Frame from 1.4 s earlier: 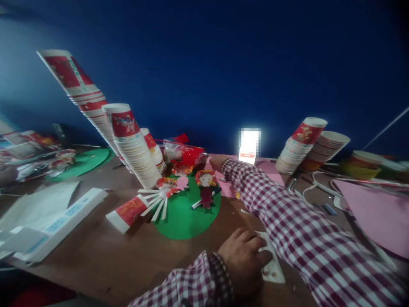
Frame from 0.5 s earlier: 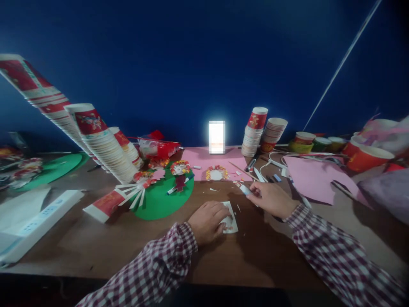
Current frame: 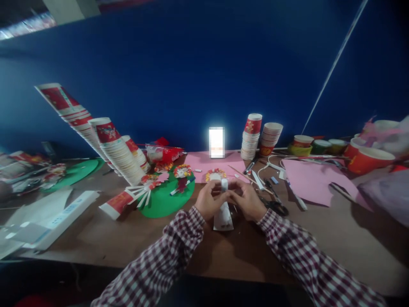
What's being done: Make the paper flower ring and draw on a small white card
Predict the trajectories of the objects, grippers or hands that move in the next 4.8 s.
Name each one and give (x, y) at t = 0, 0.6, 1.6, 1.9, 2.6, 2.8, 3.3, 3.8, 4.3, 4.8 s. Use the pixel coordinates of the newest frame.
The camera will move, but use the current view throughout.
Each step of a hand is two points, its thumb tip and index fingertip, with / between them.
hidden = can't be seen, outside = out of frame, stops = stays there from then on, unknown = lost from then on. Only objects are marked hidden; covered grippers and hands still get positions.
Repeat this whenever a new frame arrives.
blue and white glue tube: (224, 185) (223, 184) (225, 191) (224, 191) (268, 170) stops
left hand: (228, 193)/(224, 184) (218, 187)/(220, 185) (219, 189)/(224, 188) (218, 188)/(222, 188) (216, 189)/(219, 187) (219, 203)/(221, 203) (226, 225)/(229, 220) stops
right hand: (226, 191)/(225, 187) (231, 193)/(234, 184) (228, 194)/(226, 187) (226, 193)/(222, 187) (274, 176)/(273, 171) (271, 175)/(270, 170) (231, 206)/(223, 205) stops

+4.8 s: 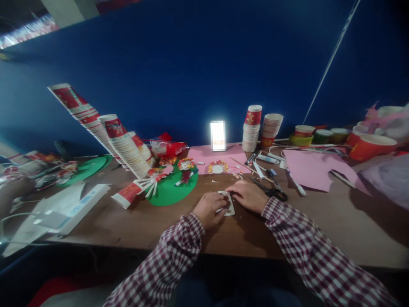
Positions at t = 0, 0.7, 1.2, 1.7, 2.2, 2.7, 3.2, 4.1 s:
white marker pen: (258, 170) (258, 170) (258, 170) (258, 170) (258, 170) (258, 170) (255, 165) (240, 178)
right hand: (233, 194)/(224, 192) (233, 194)/(225, 193) (233, 194)/(225, 192) (232, 194)/(225, 193) (233, 193)/(224, 191) (233, 193)/(224, 191) (255, 168)/(259, 169) (235, 178)/(236, 178)

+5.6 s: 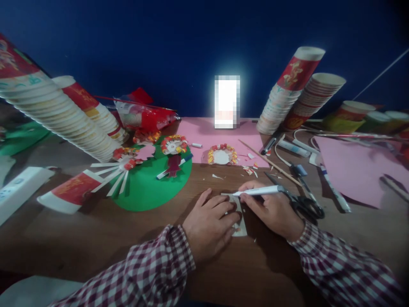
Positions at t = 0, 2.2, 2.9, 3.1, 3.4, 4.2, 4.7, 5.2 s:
white marker pen: (259, 191) (294, 154) stops

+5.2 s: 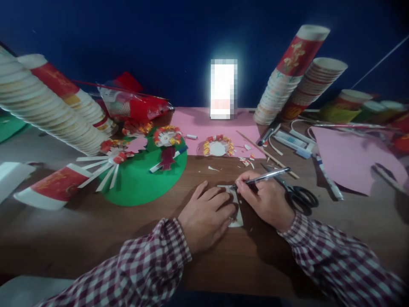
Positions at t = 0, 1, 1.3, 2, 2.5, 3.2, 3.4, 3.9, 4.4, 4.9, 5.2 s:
right hand: (239, 182)/(239, 186) (241, 182)/(240, 188) (241, 182)/(239, 189) (241, 183)/(240, 189) (241, 182)/(240, 189) (242, 183)/(243, 189) stops

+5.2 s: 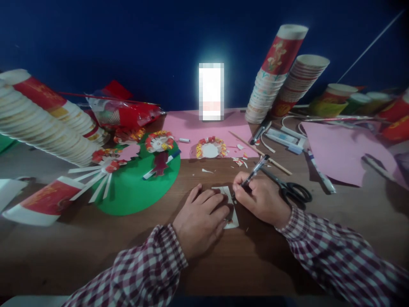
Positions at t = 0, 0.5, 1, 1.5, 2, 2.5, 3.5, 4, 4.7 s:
black gel pen: (252, 173) (253, 174) (253, 174) (251, 174) (251, 174) (284, 183) (269, 195) stops
right hand: (235, 185)/(238, 193) (236, 188)/(238, 194) (235, 188)/(237, 194) (236, 190)/(238, 195) (236, 190)/(238, 195) (254, 187)/(250, 186) (242, 203)/(242, 203) stops

